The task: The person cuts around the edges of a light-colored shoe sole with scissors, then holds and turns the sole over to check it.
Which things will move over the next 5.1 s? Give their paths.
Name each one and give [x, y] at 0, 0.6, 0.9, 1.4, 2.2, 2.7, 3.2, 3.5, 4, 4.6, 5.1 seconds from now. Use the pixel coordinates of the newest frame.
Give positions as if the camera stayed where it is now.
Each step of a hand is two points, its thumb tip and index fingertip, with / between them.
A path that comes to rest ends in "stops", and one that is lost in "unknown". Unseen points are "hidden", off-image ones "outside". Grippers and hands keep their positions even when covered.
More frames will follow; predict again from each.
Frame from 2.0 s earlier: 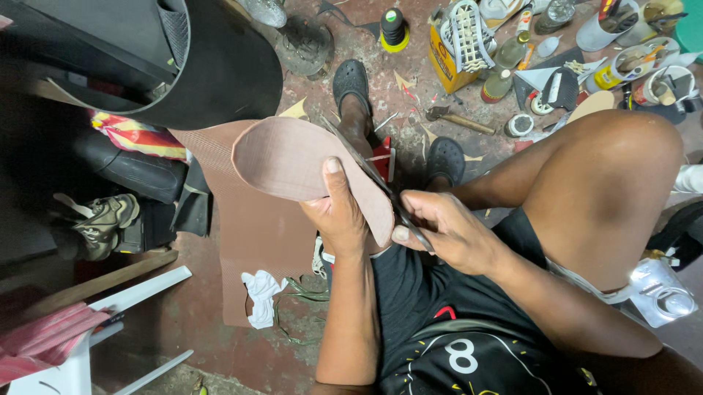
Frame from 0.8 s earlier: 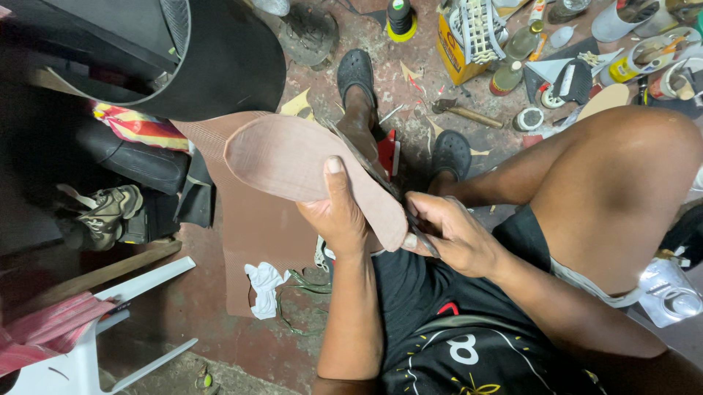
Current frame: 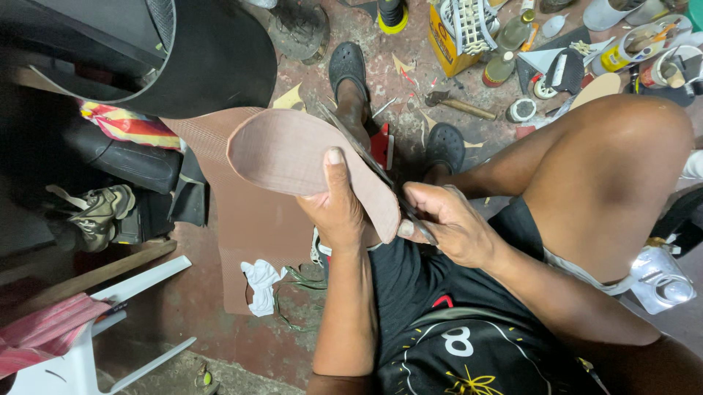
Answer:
light pinkish-tan shoe sole: [321, 162] [315, 161] [316, 160] [325, 159] [327, 161] [326, 160] [331, 160] [331, 159] [334, 161] [341, 165] [341, 168]
left hand: [333, 153]/[333, 144] [330, 155]/[327, 141] [327, 153]/[320, 138] [330, 144]/[321, 132] [331, 145]/[323, 133] [331, 144]/[325, 132] [338, 145]/[326, 132] [338, 146]/[324, 131] [341, 147]/[333, 133] [350, 150]/[341, 138] [321, 160]/[320, 130]
right hand: [395, 227]/[415, 223] [391, 225]/[414, 221] [393, 230]/[416, 223] [399, 224]/[417, 225] [394, 222]/[414, 221] [396, 225]/[418, 221] [403, 223]/[429, 217] [402, 228]/[425, 219] [403, 222]/[428, 219] [406, 222]/[427, 216] [420, 232]/[431, 220]

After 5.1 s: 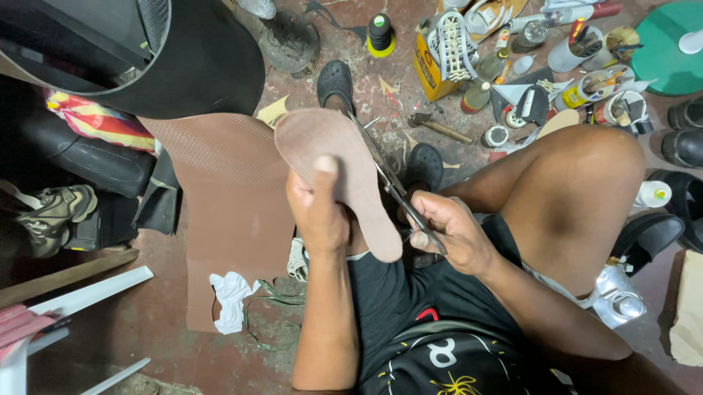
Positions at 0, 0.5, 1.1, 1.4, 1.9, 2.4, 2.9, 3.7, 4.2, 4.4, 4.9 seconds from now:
light pinkish-tan shoe sole: [342, 172] [346, 174] [345, 182] [352, 179] [343, 248] [306, 280] [288, 302] [291, 308] [310, 284] [314, 280] [319, 272]
large metal scissors: [393, 189] [394, 194] [394, 200] [396, 193] [397, 246] [357, 270] [335, 288] [340, 286] [357, 263] stops
left hand: [325, 162]/[323, 135] [321, 147]/[323, 136] [315, 156]/[320, 143] [337, 153]/[320, 137] [317, 224]/[306, 203] [283, 260]/[269, 240] [261, 285]/[252, 267] [264, 287]/[250, 263] [286, 260]/[277, 245] [290, 254]/[283, 241] [296, 247]/[288, 234]
right hand: [413, 238]/[421, 230] [408, 240]/[419, 236] [419, 251]/[417, 241] [409, 238]/[420, 233] [431, 308]/[428, 287] [379, 329]/[400, 306] [369, 330]/[381, 321] [367, 343]/[388, 321] [382, 314]/[400, 301] [377, 318]/[397, 301] [375, 312]/[396, 297]

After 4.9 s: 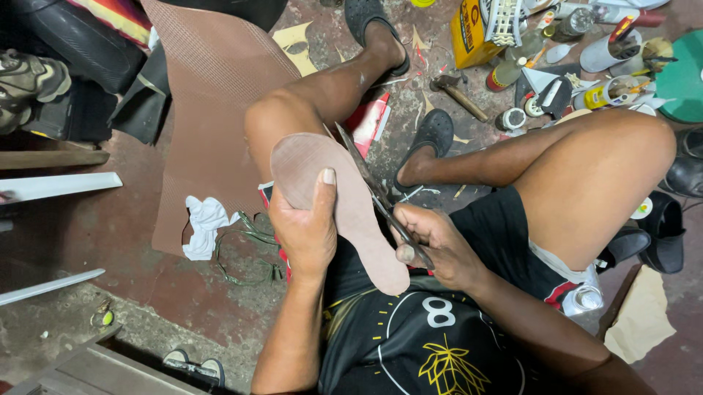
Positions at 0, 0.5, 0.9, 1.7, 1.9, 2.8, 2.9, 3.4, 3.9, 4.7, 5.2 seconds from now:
large metal scissors: [381, 200] [385, 202] [380, 207] [384, 194] [383, 195] [384, 192] [384, 194] [379, 189] [382, 187] [378, 185] [381, 191]
left hand: [327, 171]/[317, 158] [334, 176]/[324, 162] [302, 182]/[312, 167] [320, 171]/[318, 158] [319, 170]/[321, 157] [324, 169]/[321, 157] [325, 171]/[322, 157] [322, 171]/[319, 158] [329, 173]/[327, 163] [328, 161]/[327, 159] [325, 162]/[328, 161]
right hand: [398, 252]/[409, 247] [409, 255]/[410, 248] [423, 252]/[404, 246] [400, 247]/[415, 238] [401, 248]/[422, 238] [401, 250]/[413, 240] [397, 253]/[409, 239] [397, 248]/[410, 239] [397, 240]/[407, 230] [395, 240]/[407, 231] [398, 247]/[416, 235]

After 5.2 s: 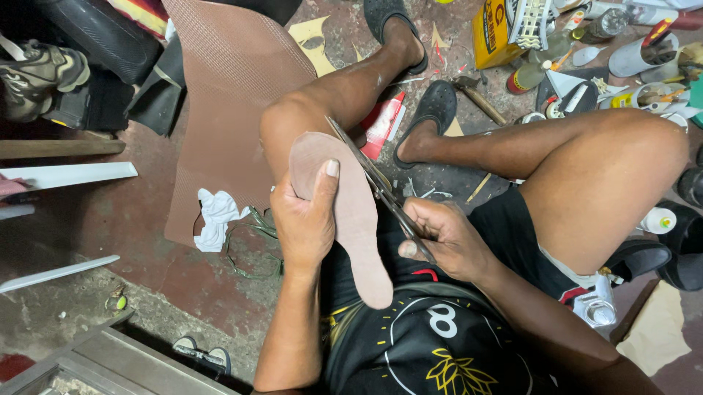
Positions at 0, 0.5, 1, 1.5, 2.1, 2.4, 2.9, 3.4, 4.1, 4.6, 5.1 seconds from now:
light pinkish-tan shoe sole: [347, 210] [350, 213] [350, 217] [353, 216] [354, 223] [352, 226] [354, 229] [360, 226] [356, 232] [353, 238] [347, 244]
large metal scissors: [387, 194] [387, 193] [388, 194] [391, 190] [395, 190] [397, 194] [398, 190] [402, 196] stops
left hand: [332, 163]/[334, 162] [344, 170]/[343, 165] [345, 174]/[345, 171] [351, 172]/[353, 166] [359, 179]/[360, 173] [358, 180]/[361, 175] [367, 186]/[371, 181] [361, 176]/[366, 174] [365, 184]/[367, 180] [369, 190]/[371, 184] [369, 198]/[367, 200]
right hand: [402, 252]/[420, 240] [404, 249]/[418, 239] [405, 252]/[424, 241] [406, 247]/[423, 238] [409, 244]/[425, 236] [410, 249]/[430, 238] [414, 246]/[430, 235] [418, 245]/[433, 239] [414, 253]/[430, 244] [418, 256]/[434, 245] [419, 257]/[437, 246]

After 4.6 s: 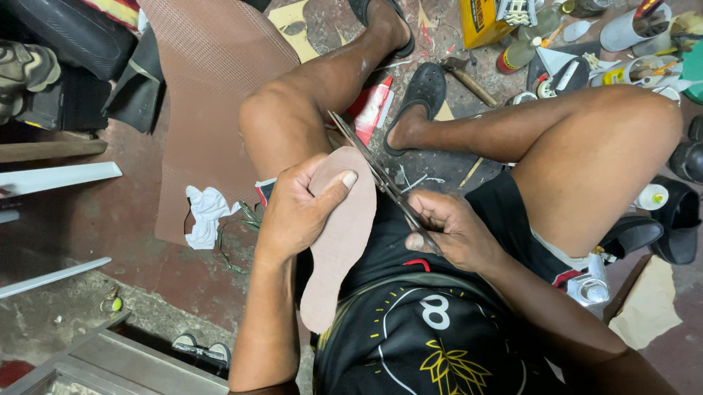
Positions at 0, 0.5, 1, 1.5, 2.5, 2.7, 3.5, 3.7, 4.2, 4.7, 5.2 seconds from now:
light pinkish-tan shoe sole: [341, 228] [334, 235] [332, 237] [328, 233] [323, 195] [321, 190] [315, 189] [308, 196] [279, 180] [291, 192] [291, 192]
large metal scissors: [388, 185] [389, 188] [390, 190] [392, 192] [394, 173] [392, 173] [386, 162] [382, 168] [383, 162] [389, 161] [390, 159]
left hand: [354, 179]/[357, 173] [355, 187]/[353, 189] [360, 193]/[357, 194] [355, 193]/[355, 191] [355, 179]/[366, 174] [358, 182]/[365, 170] [360, 172]/[374, 168] [360, 184]/[362, 170] [341, 151]/[339, 133] [358, 155]/[362, 139] [357, 150]/[369, 141]
right hand: [407, 244]/[424, 232] [408, 244]/[427, 233] [409, 245]/[426, 234] [411, 248]/[433, 237] [405, 211]/[419, 213] [402, 209]/[417, 212] [390, 204]/[406, 203] [392, 220]/[412, 213] [394, 221]/[411, 211] [401, 221]/[412, 211] [400, 221]/[419, 211]

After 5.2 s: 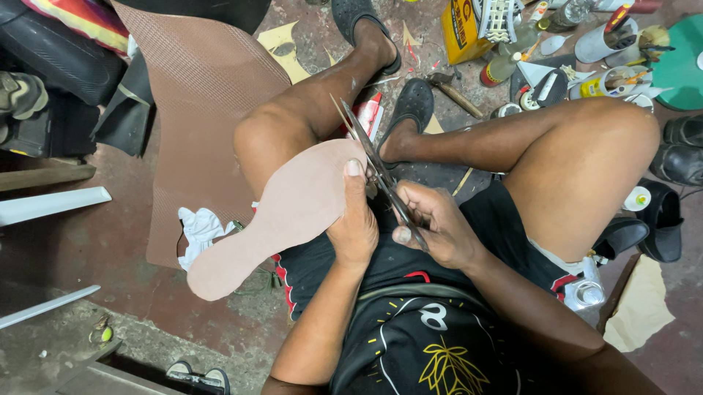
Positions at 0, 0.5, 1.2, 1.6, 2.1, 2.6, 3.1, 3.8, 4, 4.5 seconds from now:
light pinkish-tan shoe sole: [286, 211] [282, 202] [278, 191] [271, 188] [271, 176] [273, 174] [272, 174] [226, 187] [275, 160] [302, 89]
large metal scissors: [382, 176] [383, 178] [387, 184] [388, 187] [388, 191] [390, 192] [386, 189] [515, 146] [681, 136] [496, 157]
left hand: [350, 167]/[360, 158] [349, 167]/[358, 161] [353, 172]/[358, 168] [351, 175]/[353, 168] [356, 186]/[357, 183] [358, 191]/[358, 184] [358, 192]/[358, 179] [312, 157]/[318, 140] [297, 151]/[278, 109] [334, 108]/[344, 108]
right hand: [395, 235]/[412, 224] [398, 239]/[414, 227] [402, 240]/[421, 228] [403, 244]/[425, 231] [408, 247]/[429, 237] [406, 249]/[421, 238] [406, 252]/[417, 240] [563, 210]/[509, 199] outside/[634, 206] [479, 172]/[483, 175]

